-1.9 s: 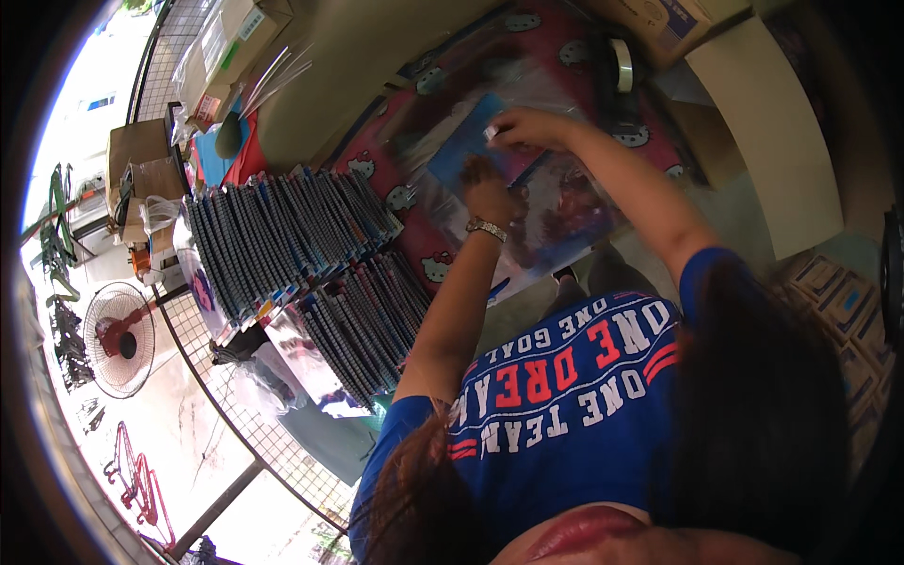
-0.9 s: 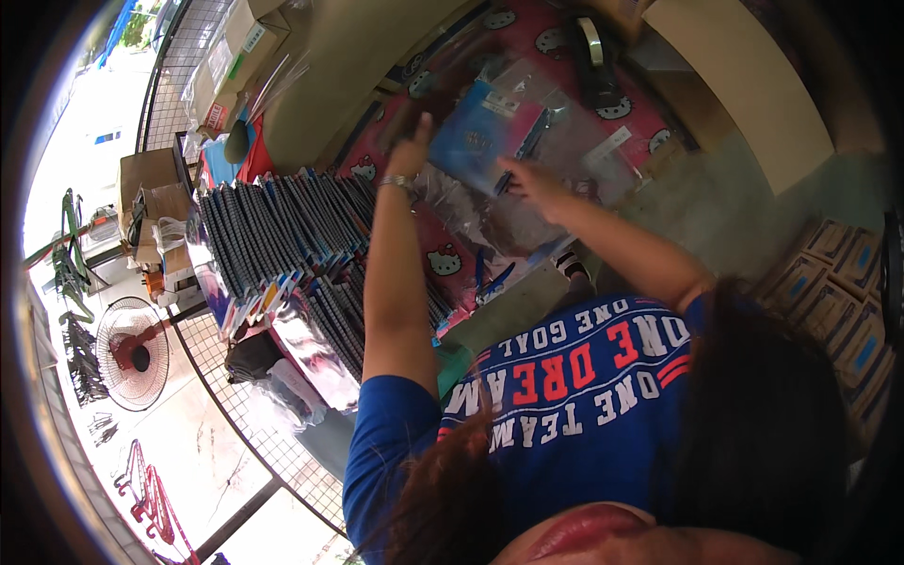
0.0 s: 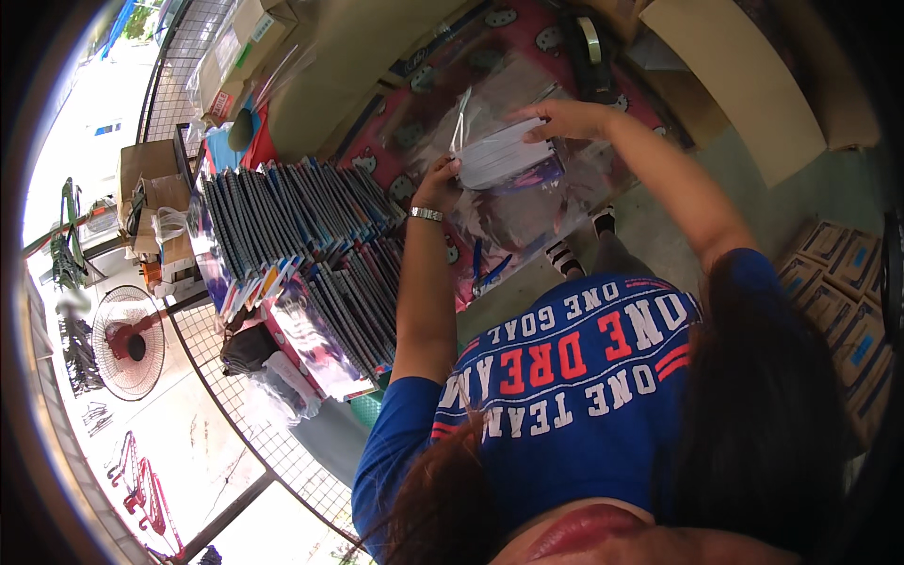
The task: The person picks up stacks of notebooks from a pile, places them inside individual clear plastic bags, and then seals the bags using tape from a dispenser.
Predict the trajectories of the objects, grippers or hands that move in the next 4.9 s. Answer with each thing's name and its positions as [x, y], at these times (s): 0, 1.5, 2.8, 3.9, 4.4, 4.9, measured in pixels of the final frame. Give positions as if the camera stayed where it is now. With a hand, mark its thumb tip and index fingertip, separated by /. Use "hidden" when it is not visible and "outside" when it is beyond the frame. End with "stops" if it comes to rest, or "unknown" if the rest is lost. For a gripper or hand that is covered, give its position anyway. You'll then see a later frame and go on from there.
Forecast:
plastic-wrapped stack of spiral notebooks: [504, 155] [520, 155] [500, 160] [496, 185] [500, 185] [504, 190]
left hand: [455, 161]/[471, 147] [484, 159]/[475, 142] [509, 221]/[515, 209] [443, 202]/[451, 180] [461, 191]/[463, 169] [492, 188]/[471, 160]
right hand: [526, 136]/[510, 113] [594, 60]/[599, 64] [488, 198]/[441, 167] [532, 152]/[505, 133] [522, 164]/[497, 151] [506, 166]/[504, 159]

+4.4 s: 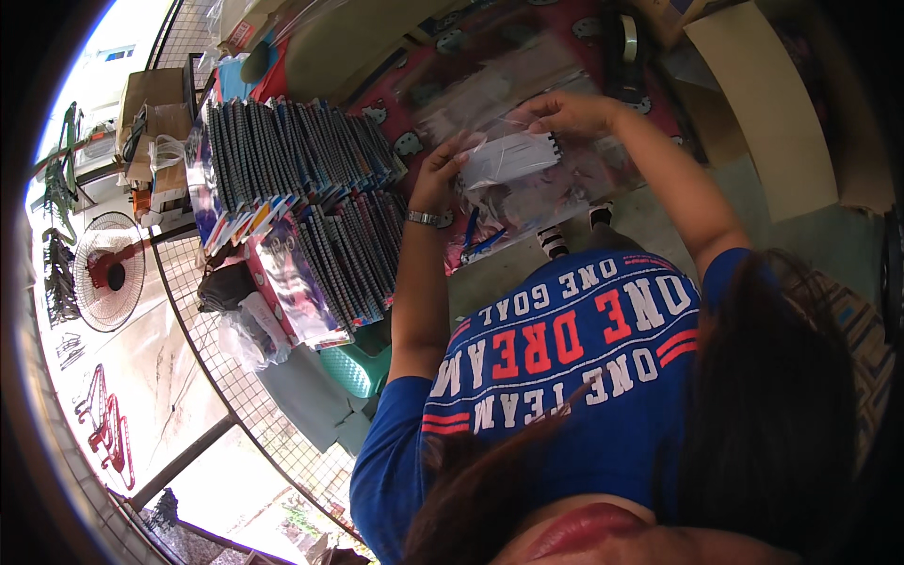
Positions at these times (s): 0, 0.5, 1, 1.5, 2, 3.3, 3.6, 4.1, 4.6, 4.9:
plastic-wrapped stack of spiral notebooks: [508, 158] [513, 163] [505, 161] [507, 158] [505, 164] [508, 151] [515, 154] [592, 59] [851, 109] [806, 101]
left hand: [468, 157]/[473, 136] [501, 159]/[484, 128] [462, 190]/[465, 176] [482, 154]/[479, 133] [487, 184]/[492, 167] [476, 147]/[474, 139] [482, 144]/[465, 127] [398, 63]/[469, 37] [481, 140]/[499, 134] [451, 149]/[461, 132]
right hand: [535, 141]/[512, 124] [519, 140]/[518, 132] [518, 138]/[516, 129] [525, 145]/[513, 133] [534, 177]/[528, 159] [502, 85]/[506, 92] [533, 138]/[533, 129] [637, 135]/[659, 57] unknown

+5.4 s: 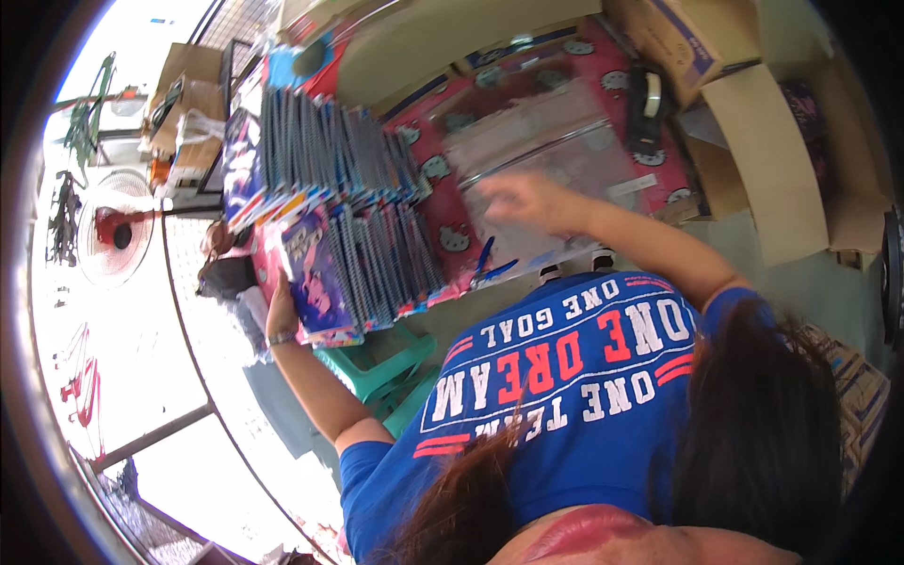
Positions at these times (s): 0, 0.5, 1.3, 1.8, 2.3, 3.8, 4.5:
stack of spiral notebooks with blue and purple covers: [322, 275] [363, 238] [371, 240] [350, 266] [395, 317] [558, 173] [557, 145]
left hand: [295, 251]/[313, 249] [332, 232]/[342, 241] [337, 230]/[350, 239] [312, 267]/[321, 262] [309, 280]/[341, 255] [528, 210]/[526, 189] [521, 146]/[521, 145]
right hand: [514, 196]/[507, 173] [381, 257]/[412, 214] [391, 256]/[407, 225] [366, 292]/[378, 233] [405, 246]/[343, 276] [560, 178]/[585, 143] [597, 132]/[611, 139]

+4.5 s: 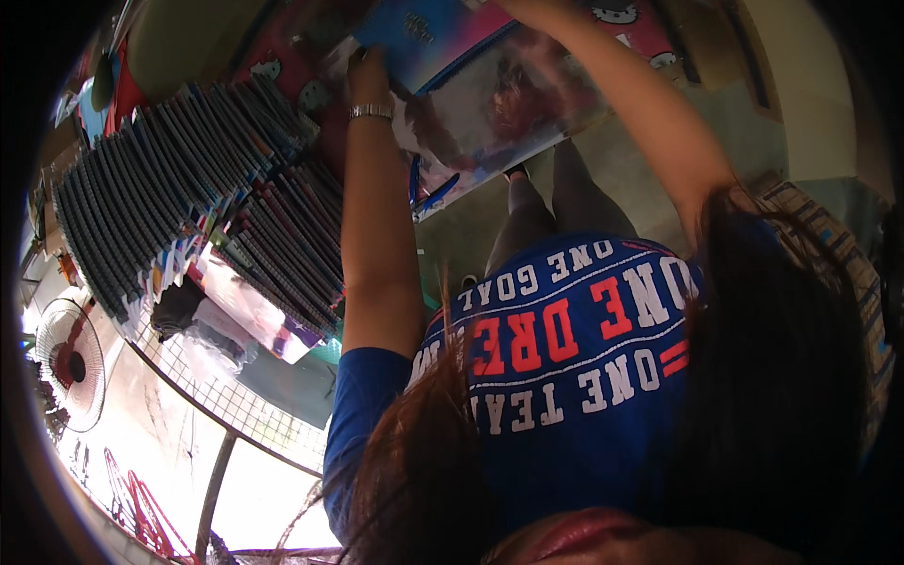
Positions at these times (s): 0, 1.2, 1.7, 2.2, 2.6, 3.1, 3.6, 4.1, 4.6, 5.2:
stack of spiral notebooks with blue and purple covers: [431, 31] [418, 81] [418, 81] [418, 81] [418, 81] [418, 81] [418, 81] [418, 2] [416, 3] [408, 5]
clear plastic wrapping sheet: [487, 92] [487, 97] [493, 105] [495, 104] [498, 92] [471, 84] [470, 63] [465, 47] [460, 40] [451, 39]
left hand: [382, 44]/[382, 41] [411, 177]/[399, 173] [398, 187]/[384, 184] [421, 172]/[409, 160] [426, 168]/[417, 150] [374, 132]/[372, 121] [346, 107]/[339, 104] [509, 88]/[476, 49] [513, 94]/[480, 54] [467, 68]/[443, 40]
right hand: outside [477, 153]/[474, 147] [467, 162]/[463, 158] [443, 137]/[434, 124] [439, 136]/[444, 132] [515, 33]/[510, 9] outside outside outside outside

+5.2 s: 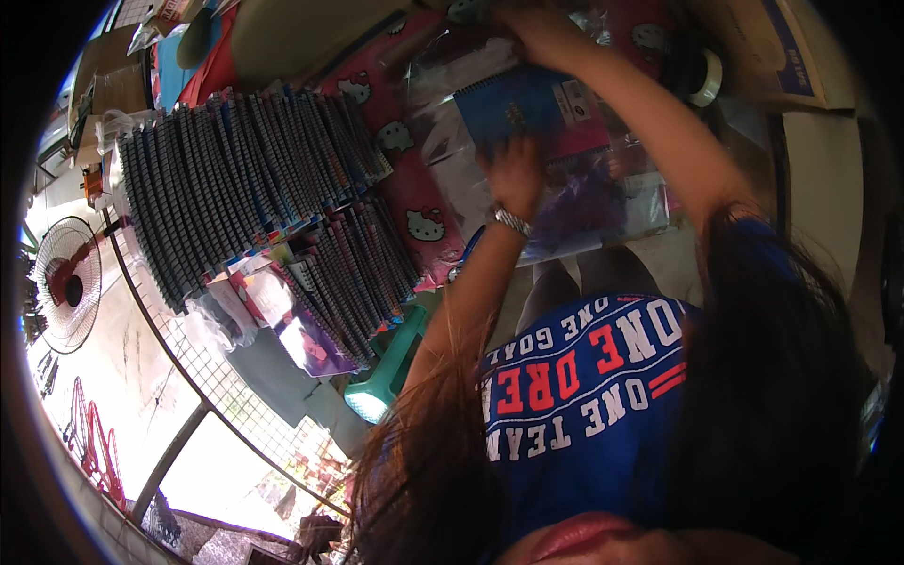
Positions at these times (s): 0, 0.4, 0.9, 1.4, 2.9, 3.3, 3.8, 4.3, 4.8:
stack of spiral notebooks with blue and purple covers: [530, 116] [547, 135] [561, 143] [580, 141] [543, 129] [578, 147] [607, 288] [591, 264] [589, 263]
clear plastic wrapping sheet: [534, 124] [531, 119] [538, 114] [543, 112] [514, 107] [538, 117] [547, 175] [542, 158] [542, 160]
left hand: [540, 157]/[528, 124] [455, 124]/[448, 108] [515, 118]/[500, 90] [515, 126]/[508, 122] [538, 166]/[525, 124] [485, 69]/[458, 74] [423, 80]/[466, 117] [441, 135]/[488, 109] [473, 148]/[498, 121]
right hand: [517, 46]/[498, 24] [540, 120]/[530, 102] [623, 123]/[625, 107] [496, 175]/[508, 125] [544, 117]/[549, 97] [533, 161]/[532, 157] [642, 159]/[610, 137] [614, 174]/[592, 128] [583, 160]/[575, 114]

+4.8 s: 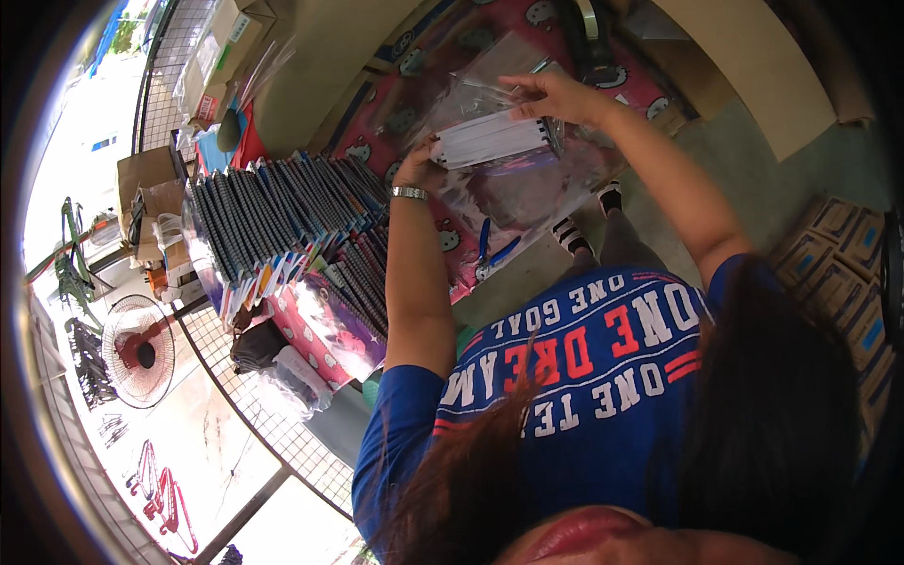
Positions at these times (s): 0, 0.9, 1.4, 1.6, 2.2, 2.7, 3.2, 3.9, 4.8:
stack of spiral notebooks with blue and purple covers: [493, 141] [494, 149] [497, 138] [500, 139] [496, 136] [463, 166] [494, 161] [498, 158] [502, 160]
clear plastic wrapping sheet: [493, 133] [488, 142] [492, 134] [494, 135] [496, 136] [459, 168] [494, 158] stops
piece of clear tape: hidden hidden [601, 57] [602, 99] hidden hidden hidden hidden hidden
left hand: [439, 144]/[460, 125] [477, 155]/[463, 131] [465, 134]/[458, 122] [467, 128]/[465, 126] [437, 128]/[434, 123] [468, 200]/[461, 179] [436, 167]/[436, 160] [445, 167]/[457, 147] [463, 160]/[466, 145]
right hand: [509, 111]/[498, 88] [499, 141]/[507, 128] [602, 60]/[599, 65] [596, 94]/[595, 94] [491, 117]/[490, 99] [527, 155]/[479, 87] [513, 115]/[501, 101] [514, 140]/[489, 122] [509, 139]/[496, 128]

